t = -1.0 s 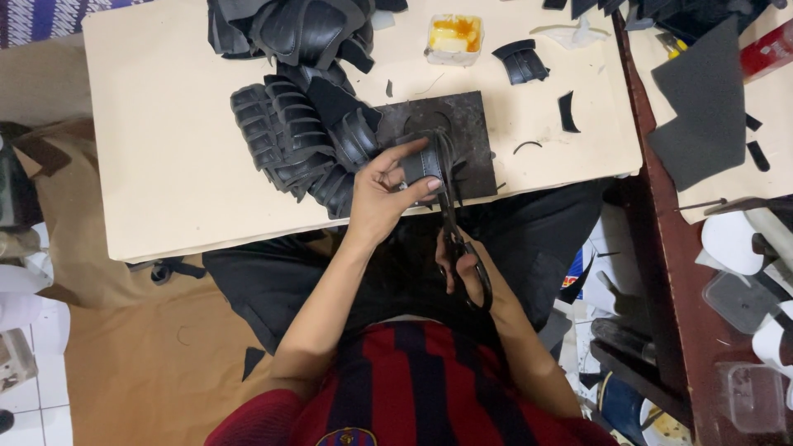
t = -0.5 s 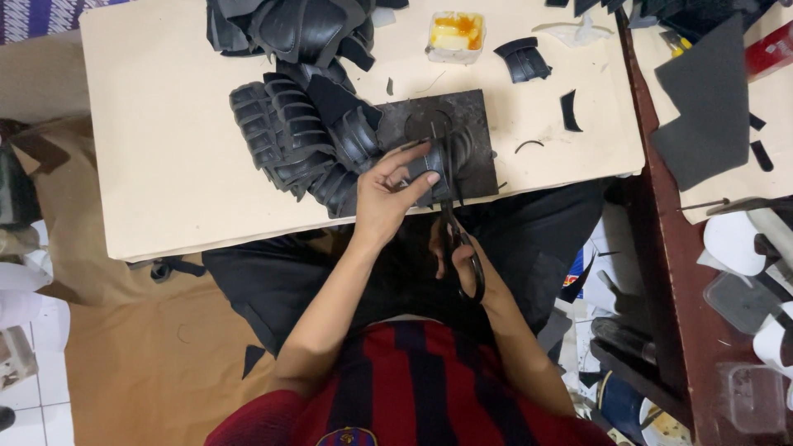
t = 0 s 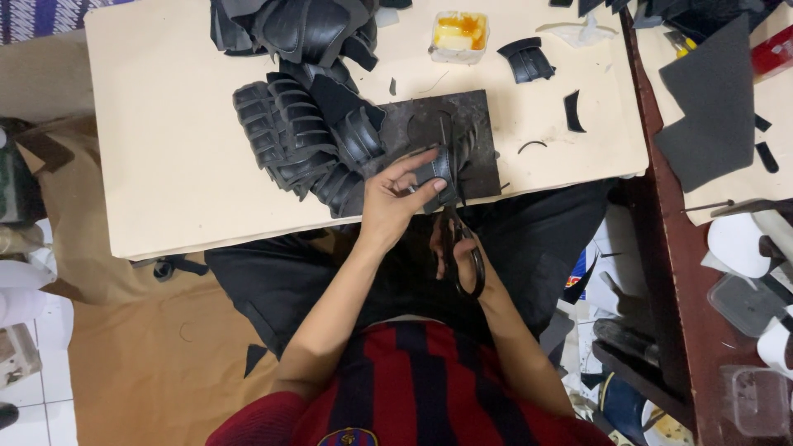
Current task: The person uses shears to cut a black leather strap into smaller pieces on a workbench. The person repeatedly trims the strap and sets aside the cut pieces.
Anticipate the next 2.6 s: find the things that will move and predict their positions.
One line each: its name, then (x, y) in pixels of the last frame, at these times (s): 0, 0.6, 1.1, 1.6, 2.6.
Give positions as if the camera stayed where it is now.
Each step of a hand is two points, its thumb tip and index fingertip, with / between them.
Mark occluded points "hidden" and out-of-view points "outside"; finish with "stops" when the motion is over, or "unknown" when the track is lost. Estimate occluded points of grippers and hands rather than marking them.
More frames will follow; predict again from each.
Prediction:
black-handled shears: (452, 208) (456, 204) (456, 200) (451, 188) (452, 193)
black leather strap piece: (435, 177) (437, 178) (428, 171) (412, 156) (412, 156)
left hand: (442, 183)/(431, 154) (439, 188)/(436, 157) (420, 170)/(435, 152) (406, 160)/(427, 142) (410, 155)/(428, 142)
right hand: (470, 242)/(430, 254) (473, 242)/(431, 251) (471, 226)/(431, 220) (465, 214)/(432, 200) (453, 217)/(434, 227)

